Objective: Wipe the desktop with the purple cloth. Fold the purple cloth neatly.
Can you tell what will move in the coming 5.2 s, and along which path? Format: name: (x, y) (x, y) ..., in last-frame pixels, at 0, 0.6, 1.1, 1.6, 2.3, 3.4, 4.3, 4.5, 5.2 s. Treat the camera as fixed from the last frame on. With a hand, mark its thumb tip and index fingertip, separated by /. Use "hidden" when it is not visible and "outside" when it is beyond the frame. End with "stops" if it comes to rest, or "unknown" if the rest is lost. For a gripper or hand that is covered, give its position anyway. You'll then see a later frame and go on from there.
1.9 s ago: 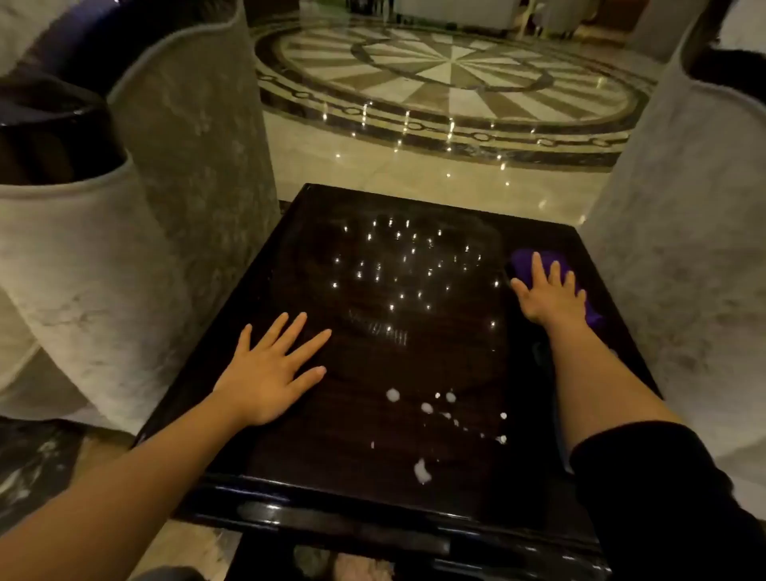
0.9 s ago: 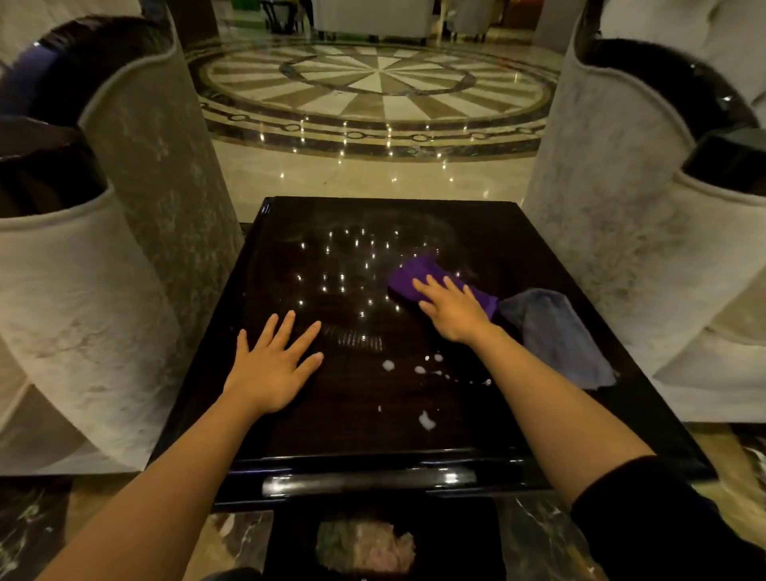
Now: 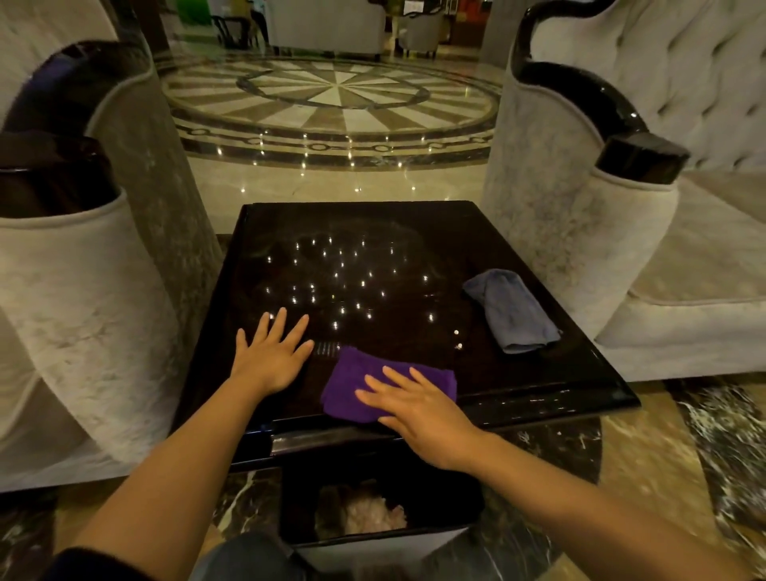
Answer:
purple cloth: (381, 383) (431, 315) (431, 293) (412, 323) (353, 423) (389, 401) (385, 422) (395, 408) (395, 428)
left hand: (309, 340)/(302, 311) (309, 340)/(302, 313) (309, 342)/(303, 313) (310, 341)/(303, 312) (310, 340)/(303, 313) (374, 361)/(384, 352) (386, 354)/(407, 327) (371, 352)/(395, 325) (368, 372)/(376, 366)
right hand: (377, 411)/(354, 381) (441, 293)/(421, 274) (439, 305)/(430, 278) (421, 338)/(411, 313) (362, 440)/(342, 406) (396, 386)/(368, 377) (428, 402)/(401, 381) (434, 374)/(415, 338) (429, 383)/(425, 375)

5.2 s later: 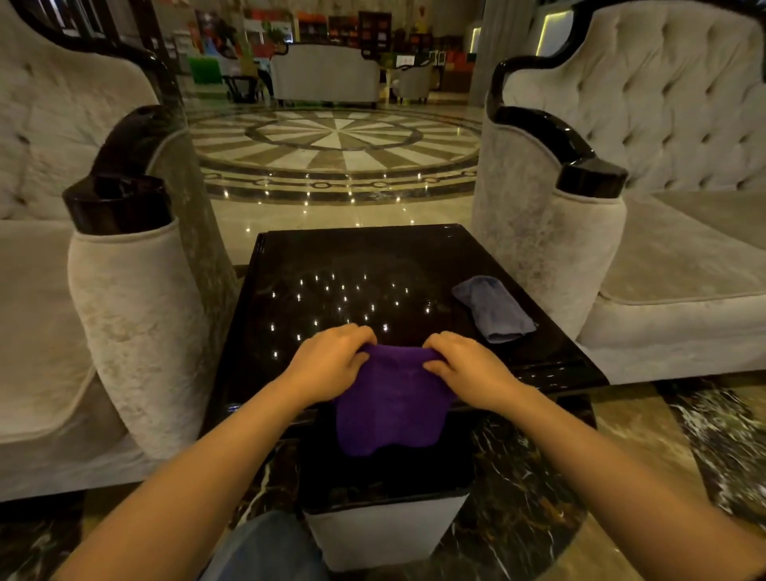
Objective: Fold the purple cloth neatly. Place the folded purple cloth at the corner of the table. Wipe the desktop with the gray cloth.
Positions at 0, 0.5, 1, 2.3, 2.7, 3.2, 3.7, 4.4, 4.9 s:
purple cloth: (394, 398) (398, 345) (392, 324) (383, 337) (436, 252) (456, 252) (461, 251) (463, 258) (463, 258)
gray cloth: (494, 308) (494, 308) (494, 308) (494, 308) (494, 308) (494, 308) (494, 308) (488, 308) (455, 320)
left hand: (370, 352)/(377, 348) (362, 290)/(372, 284) (356, 309)/(369, 300) (345, 299)/(344, 286) (346, 301)/(339, 283) (346, 306)/(339, 286) (346, 305)/(340, 288) (323, 331)/(318, 306) (320, 341)/(314, 316)
right hand: (420, 359)/(417, 355) (426, 288)/(420, 280) (421, 311)/(411, 305) (384, 334)/(373, 329) (434, 247)/(438, 246) (450, 251)/(464, 254) (458, 266)/(463, 251) (463, 303)/(477, 280) (431, 318)/(426, 294)

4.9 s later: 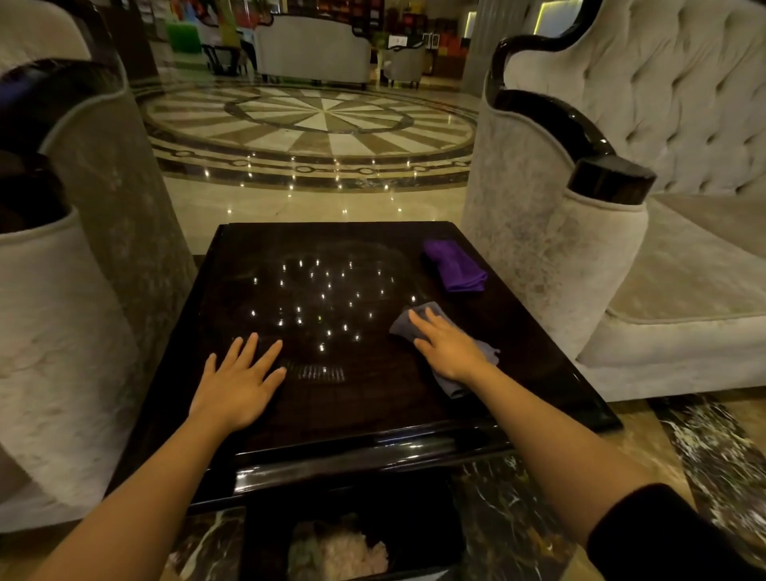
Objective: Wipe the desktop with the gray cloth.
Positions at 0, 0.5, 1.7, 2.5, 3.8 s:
gray cloth: (445, 349) (358, 425) (413, 306) (342, 384) (489, 332)
right hand: (416, 339)/(411, 308) (330, 430)/(301, 398) (390, 293)/(392, 269) (310, 398)/(284, 371) (460, 320)/(477, 299)

